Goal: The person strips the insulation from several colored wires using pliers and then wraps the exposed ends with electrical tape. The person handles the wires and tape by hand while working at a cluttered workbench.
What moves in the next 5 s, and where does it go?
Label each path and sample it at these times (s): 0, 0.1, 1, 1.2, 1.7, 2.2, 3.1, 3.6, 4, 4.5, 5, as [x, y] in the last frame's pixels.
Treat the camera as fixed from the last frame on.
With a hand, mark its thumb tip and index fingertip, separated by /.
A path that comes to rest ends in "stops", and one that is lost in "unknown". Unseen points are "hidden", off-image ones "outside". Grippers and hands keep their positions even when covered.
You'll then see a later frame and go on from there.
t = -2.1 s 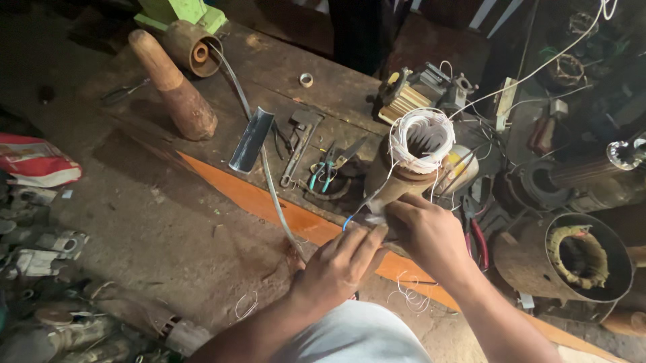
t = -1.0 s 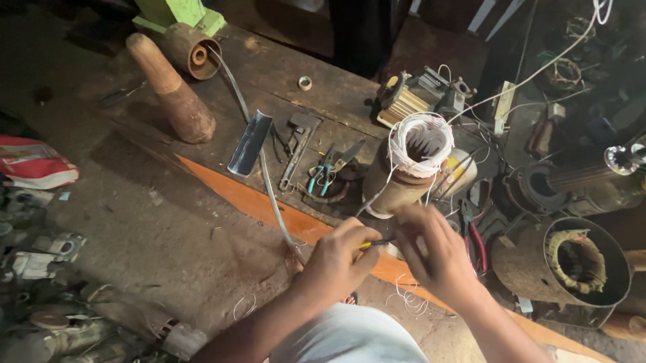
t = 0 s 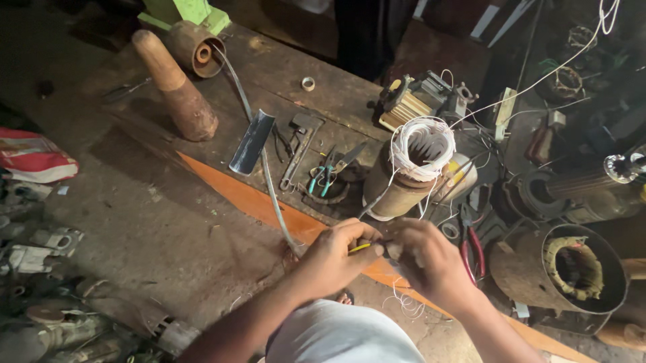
strip of tape with pale backing: [393, 250] [382, 245] [385, 250] [397, 274] [367, 214] [381, 217] [375, 212] [393, 248] [374, 203] [388, 249] [373, 197]
right hand: [398, 247]/[396, 230] [394, 250]/[388, 247] [393, 252]/[388, 240] [387, 250]/[391, 240] [397, 227]/[390, 206] [397, 224]/[390, 208] [389, 236]/[390, 216] [402, 243]/[397, 221] [392, 231]/[391, 208] [402, 247]/[391, 225] [394, 218]/[386, 201]

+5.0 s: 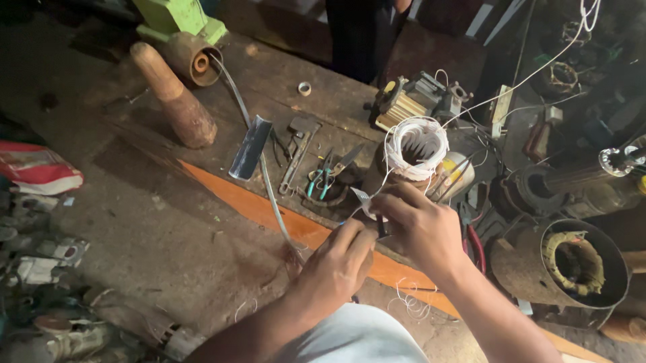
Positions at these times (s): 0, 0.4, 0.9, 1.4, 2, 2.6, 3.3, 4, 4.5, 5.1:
grey cable with colored wire ends: [275, 211] [271, 215] [274, 214] [274, 212] [274, 213] [270, 207] [277, 208] [277, 206] [279, 202] [286, 199]
strip of tape with pale backing: [365, 203] [384, 254] [366, 207] [387, 255] [390, 282] [369, 208] [361, 209] [388, 237] [392, 257] [364, 208]
left hand: [371, 253]/[373, 237] [376, 252]/[375, 240] [368, 250]/[370, 234] [375, 246]/[377, 238] [366, 238]/[370, 229] [375, 242]/[372, 232] [373, 253]/[375, 235] [376, 248]/[376, 236] [380, 243]/[381, 232] [380, 245]/[383, 222]
right hand: [387, 224]/[378, 207] [392, 240]/[390, 219] [395, 226]/[380, 206] [393, 246]/[387, 228] [380, 250]/[386, 249] [393, 224]/[387, 193] [383, 216]/[376, 204] [389, 234]/[386, 216] [398, 239]/[394, 215] [386, 222]/[383, 200]

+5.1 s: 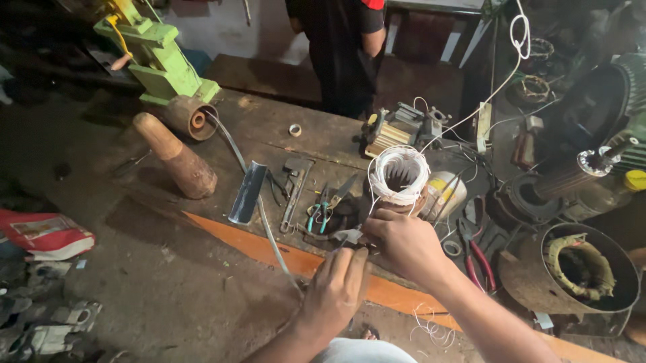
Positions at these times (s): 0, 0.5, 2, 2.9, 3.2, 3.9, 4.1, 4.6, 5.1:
strip of tape with pale backing: [349, 236] [366, 279] [373, 267] [388, 278] [364, 260] [369, 242] [369, 244] [357, 233] [371, 243]
left hand: [367, 271]/[366, 248] [365, 264]/[372, 256] [360, 252]/[368, 249] stops
right hand: [372, 247]/[366, 226] [386, 271]/[374, 255] [390, 271]/[389, 253] [388, 291]/[387, 276] [381, 266]/[369, 253] [379, 257]/[371, 234] [377, 262]/[377, 246] [377, 243]/[362, 226] [375, 256]/[374, 244]

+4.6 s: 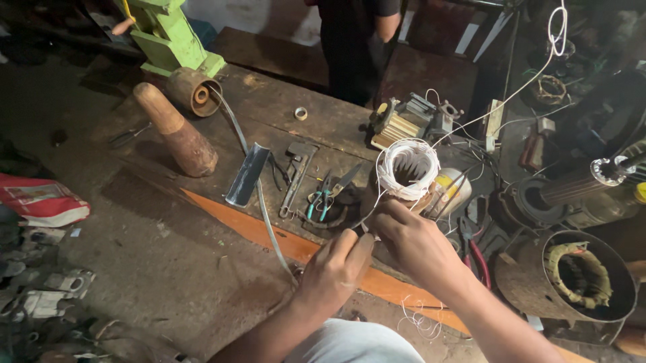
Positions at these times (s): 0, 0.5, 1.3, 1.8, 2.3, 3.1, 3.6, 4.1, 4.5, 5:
grey cable with colored wire ends: [268, 228] [268, 227] [268, 225] [270, 227] [266, 228] [266, 225] [270, 224] [276, 226] [279, 220] [267, 232]
strip of tape with pale backing: [365, 228] [380, 239] [376, 240] [370, 230] [375, 240] [380, 236] [370, 228] hidden hidden hidden
left hand: [368, 253]/[370, 235] [368, 251]/[371, 242] [373, 247]/[376, 242] [373, 249]/[373, 236] [370, 243]/[376, 241] [373, 246]/[375, 240] [375, 249]/[377, 236] [377, 239]/[374, 237] [378, 232]/[372, 234] [343, 267]/[340, 256]
right hand: [386, 239]/[371, 221] [382, 253]/[384, 241] [382, 255]/[387, 238] [386, 236]/[379, 222] [382, 253]/[384, 238] [385, 253]/[384, 236] [391, 237]/[385, 221] [383, 244]/[379, 246] [391, 305]/[391, 301] [439, 246]/[445, 237]

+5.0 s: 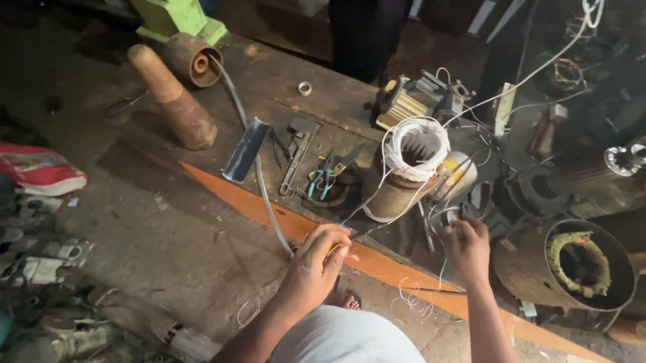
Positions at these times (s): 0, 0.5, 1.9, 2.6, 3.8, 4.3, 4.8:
grey cable with colored wire ends: [271, 212] [259, 218] [249, 225] [249, 223] [245, 187] [240, 180] [239, 188]
black electrical tape roll: [453, 217] [376, 265] [356, 283] [367, 277] [364, 240] [361, 249] [347, 222]
left hand: [346, 250]/[344, 239] [363, 273]/[359, 253] [336, 256]/[341, 249] [337, 253]/[334, 250] [340, 221]/[332, 236] [335, 226]/[335, 226] [345, 228]/[334, 241]
right hand: [442, 232]/[448, 223] [379, 281]/[382, 273] [357, 291]/[359, 279] [370, 268]/[381, 242] [364, 252]/[372, 248] [371, 251]/[383, 246] [365, 256]/[373, 246]

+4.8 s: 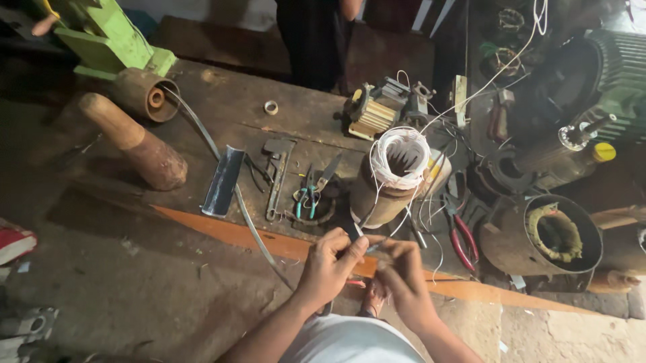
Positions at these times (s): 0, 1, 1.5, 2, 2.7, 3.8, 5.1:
grey cable with colored wire ends: [250, 225] [256, 224] [252, 224] [262, 231] [290, 249] stops
black electrical tape roll: [365, 240] [392, 253] [377, 233] [383, 245] [404, 243] [404, 245] [399, 227]
left hand: [365, 246]/[355, 260] [370, 243]/[362, 244] [374, 234]/[368, 244] [374, 251]/[375, 244] [392, 244]/[382, 243] [394, 240]/[381, 244] [393, 232]/[383, 235]
right hand: [385, 268]/[390, 257] [395, 257]/[398, 254] [396, 251]/[404, 245] [421, 248]/[417, 234] [416, 250]/[420, 244] [408, 250]/[412, 244] [408, 244]/[414, 234]

